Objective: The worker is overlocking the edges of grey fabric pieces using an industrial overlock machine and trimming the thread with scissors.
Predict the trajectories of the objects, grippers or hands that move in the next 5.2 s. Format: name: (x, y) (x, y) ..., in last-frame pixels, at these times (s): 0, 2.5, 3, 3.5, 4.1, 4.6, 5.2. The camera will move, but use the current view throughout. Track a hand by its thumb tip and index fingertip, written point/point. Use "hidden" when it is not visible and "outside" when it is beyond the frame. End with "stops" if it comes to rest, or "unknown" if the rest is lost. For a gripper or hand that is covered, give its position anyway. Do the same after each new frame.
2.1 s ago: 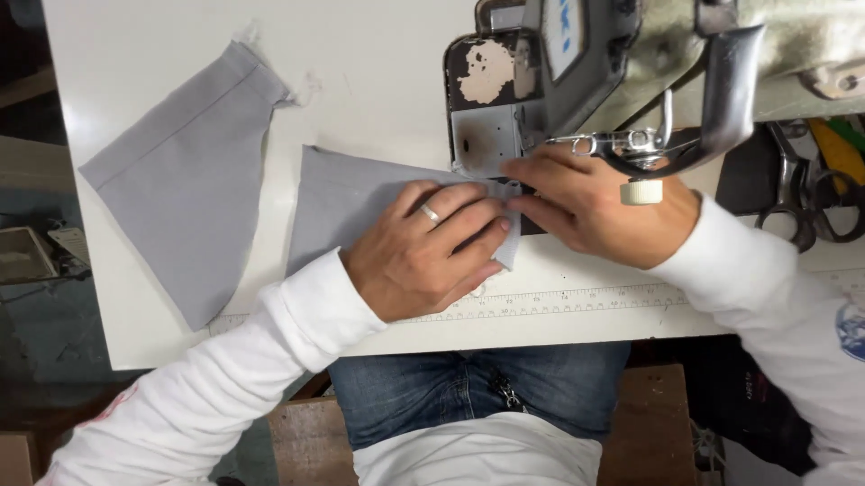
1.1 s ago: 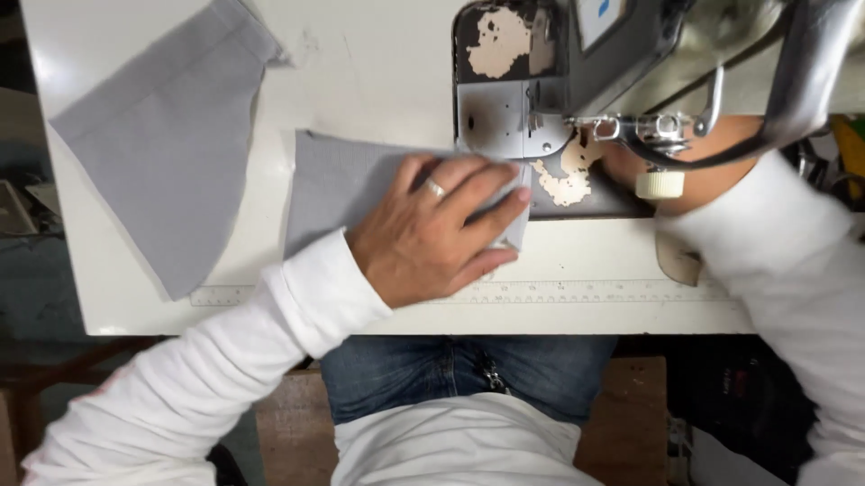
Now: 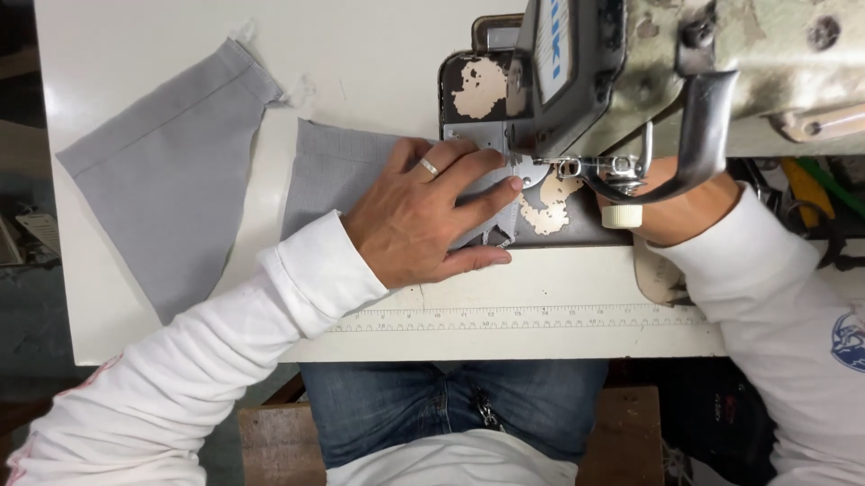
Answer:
grey fabric piece: (362, 189) (355, 165) (286, 316) (279, 327) (271, 325) (252, 312) (256, 315)
large metal scissors: (791, 203) (791, 203) (761, 182) (742, 314) (487, 370) (509, 393) (478, 433)
left hand: (509, 262)/(510, 186) (499, 238)/(496, 160) (421, 347)/(391, 287) (385, 269)/(380, 288) (372, 275)/(376, 298) (378, 315)/(374, 338) (383, 319)/(375, 329)

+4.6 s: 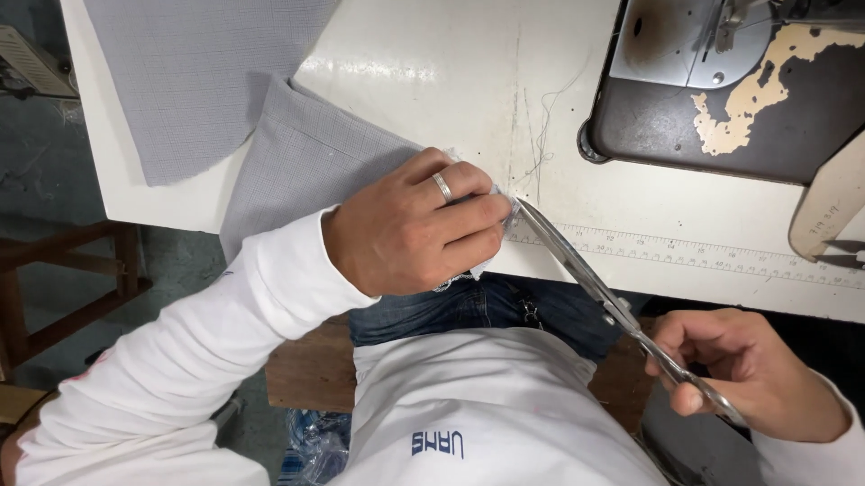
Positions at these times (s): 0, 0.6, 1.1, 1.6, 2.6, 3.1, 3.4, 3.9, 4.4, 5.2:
grey fabric piece: (338, 175) (343, 181) (343, 190) (457, 263) (311, 323) outside outside outside outside outside
large metal scissors: (619, 313) (596, 352) (589, 339) outside outside stops
left hand: (495, 205)/(483, 232) (498, 211)/(486, 221) (495, 228)/(473, 242) (451, 243)/(482, 275) (268, 204)/(230, 184) (693, 97)/(656, 87) (586, 205)/(647, 104) (685, 87)/(699, 76) (641, 53)/(644, 51) (597, 177)/(655, 108)
right hand: (671, 394)/(661, 381) (673, 428)/(627, 412) (646, 425)/(617, 401) outside (477, 223)/(475, 120) (709, 66)/(761, 39) (852, 16)/(830, 1) (668, 153)/(682, 146) (675, 153)/(679, 114) (719, 59)/(769, 44)

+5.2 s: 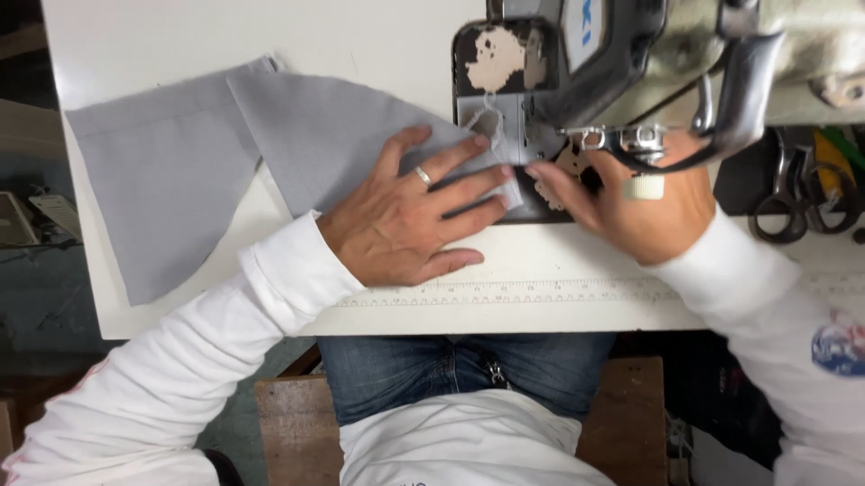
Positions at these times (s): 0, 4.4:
grey fabric piece: (358, 149) (264, 264)
large metal scissors: (791, 178) (763, 151)
left hand: (479, 261)/(501, 205) (416, 314)/(404, 223)
right hand: (540, 164)/(568, 149) (775, 216)/(778, 188)

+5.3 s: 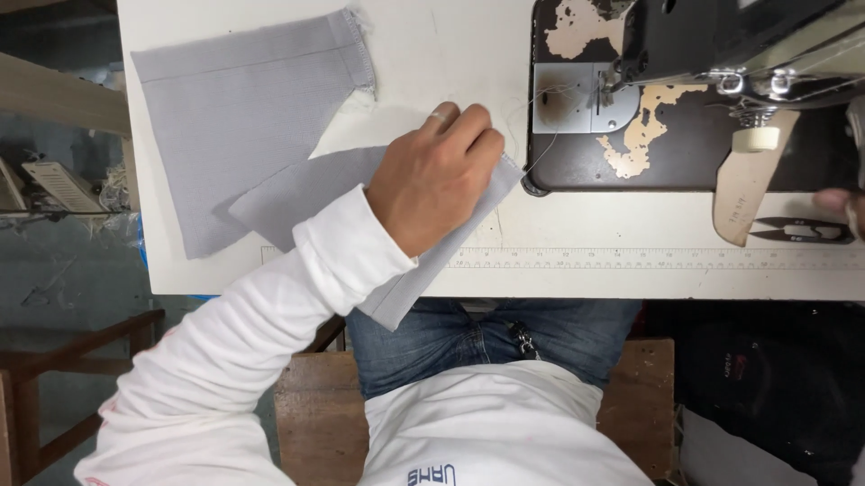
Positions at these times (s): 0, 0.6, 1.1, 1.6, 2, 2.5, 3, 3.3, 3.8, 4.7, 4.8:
grey fabric piece: (358, 216) (337, 231) (340, 228) (340, 225) (335, 227) (329, 232) (494, 241) (489, 241) (489, 230) (481, 222) (475, 238)
large metal scissors: (680, 226) (565, 296) (576, 310) (561, 308) (553, 326) (544, 325) (657, 331) (660, 362) (661, 363) (776, 298) (815, 245)
left hand: (482, 146)/(479, 159) (436, 158)/(439, 183) (450, 178)/(449, 202) (450, 184)/(448, 206) (455, 196)/(449, 211) (451, 206)/(444, 224) (492, 309)/(476, 297) (596, 277)/(576, 245) (620, 286)/(602, 258) (563, 333)/(580, 274) (523, 309)/(550, 289)

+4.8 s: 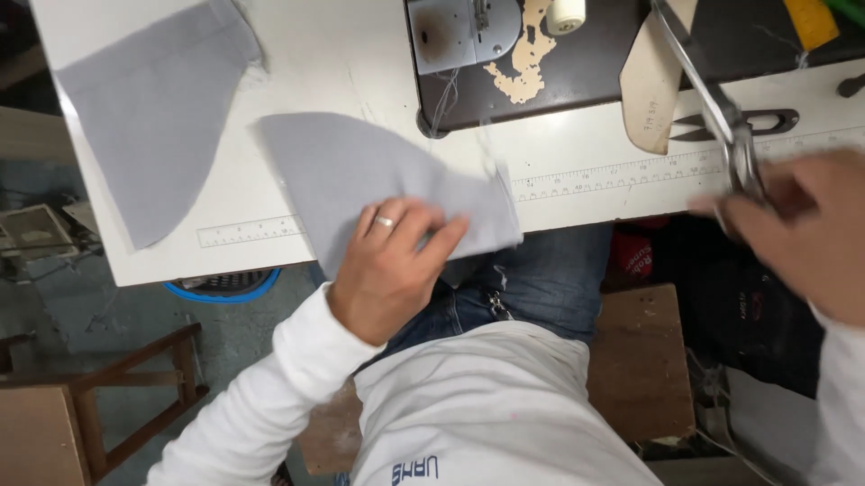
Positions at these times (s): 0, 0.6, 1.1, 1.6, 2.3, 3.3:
grey fabric piece: (378, 186) (362, 258) (367, 289) (358, 180) (346, 289) (330, 232)
large metal scissors: (730, 128) (674, 47) (674, 47) (674, 47) (674, 47) hidden
left hand: (447, 252)/(459, 225) (308, 271)/(253, 222) (223, 255)/(217, 239) (373, 222)/(350, 183) (321, 232)/(316, 210) (297, 196)/(317, 172)
right hand: (689, 202)/(760, 221) (416, 272)/(402, 251) (411, 174)/(391, 165) (433, 184)/(415, 170) (384, 204)/(355, 187) (363, 184)/(366, 190)

